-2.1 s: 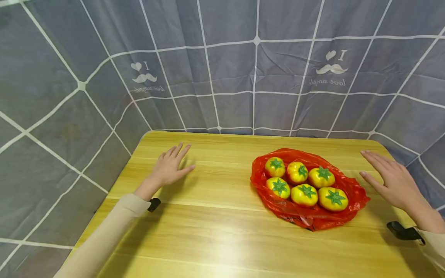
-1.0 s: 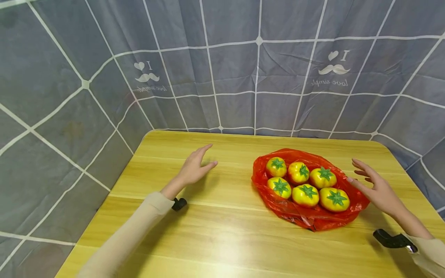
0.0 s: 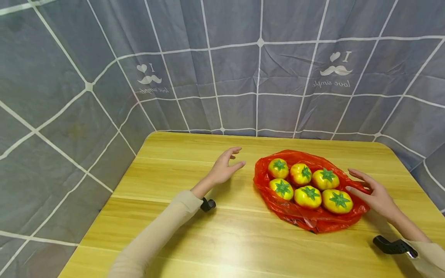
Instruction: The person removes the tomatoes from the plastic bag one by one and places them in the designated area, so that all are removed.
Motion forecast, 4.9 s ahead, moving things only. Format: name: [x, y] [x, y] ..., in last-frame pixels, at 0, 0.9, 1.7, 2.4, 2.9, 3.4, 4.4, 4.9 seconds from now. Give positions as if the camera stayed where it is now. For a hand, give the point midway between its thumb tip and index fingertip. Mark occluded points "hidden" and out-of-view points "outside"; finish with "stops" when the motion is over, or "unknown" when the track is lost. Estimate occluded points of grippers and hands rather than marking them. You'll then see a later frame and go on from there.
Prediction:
left hand: [241, 155] [264, 157] [273, 160] [273, 162] [275, 162] [276, 163] [281, 165] [282, 166]

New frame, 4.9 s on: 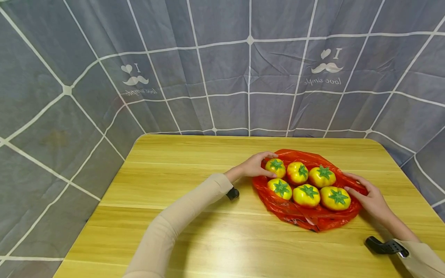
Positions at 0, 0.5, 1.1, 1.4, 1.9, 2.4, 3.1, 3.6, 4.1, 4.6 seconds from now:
yellow tomato with green top: [275, 168] [275, 168] [275, 168] [275, 168] [276, 167] [276, 164] [266, 164] [253, 162] [243, 163] [237, 165]
left hand: [275, 166] [275, 167] [275, 167] [275, 167] [276, 166] [276, 163] [266, 163] [252, 161] [242, 162] [236, 163]

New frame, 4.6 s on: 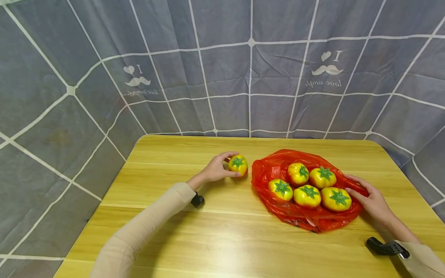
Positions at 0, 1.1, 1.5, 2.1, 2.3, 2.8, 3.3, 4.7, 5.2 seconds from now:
left hand: [237, 164] [236, 164] [236, 164] [235, 158] [238, 159] [241, 161] [247, 164] [280, 175] [280, 180]

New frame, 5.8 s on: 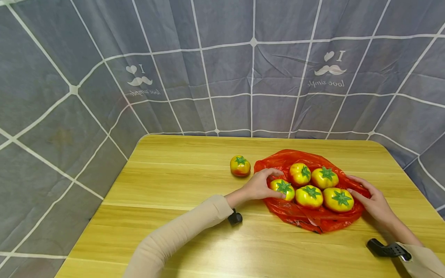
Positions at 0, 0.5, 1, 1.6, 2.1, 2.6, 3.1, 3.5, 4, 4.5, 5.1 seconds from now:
yellow tomato with green top: [282, 190] [282, 190] [282, 190] [282, 190] [282, 190] [282, 187] [282, 186] [280, 185] [276, 180] [269, 178] [254, 179]
left hand: [283, 185] [282, 188] [280, 190] [281, 191] [280, 190] [281, 188] [280, 186] [279, 185] [275, 180] [267, 177] [252, 179]

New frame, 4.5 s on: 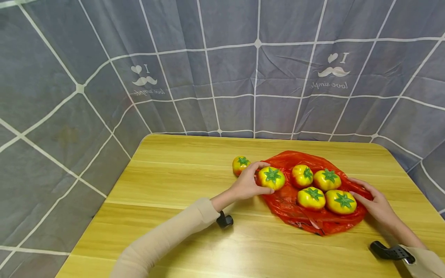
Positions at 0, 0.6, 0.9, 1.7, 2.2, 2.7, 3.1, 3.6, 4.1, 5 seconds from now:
yellow tomato with green top: [271, 178] [256, 180] [247, 177] [219, 173] [214, 176] [215, 173] [217, 169] [218, 165] stops
left hand: [270, 178] [255, 179] [246, 177] [217, 174] [212, 176] [213, 172] [215, 169] [215, 164] stops

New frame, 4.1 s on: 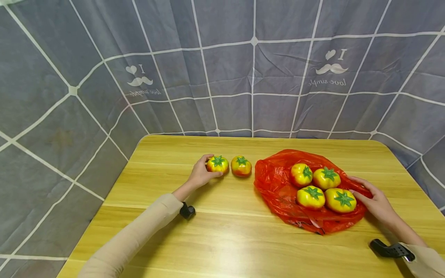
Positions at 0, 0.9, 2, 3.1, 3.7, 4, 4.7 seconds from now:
left hand: [215, 164] [216, 164] [215, 159] [241, 160] [258, 164] [266, 163] [280, 172]

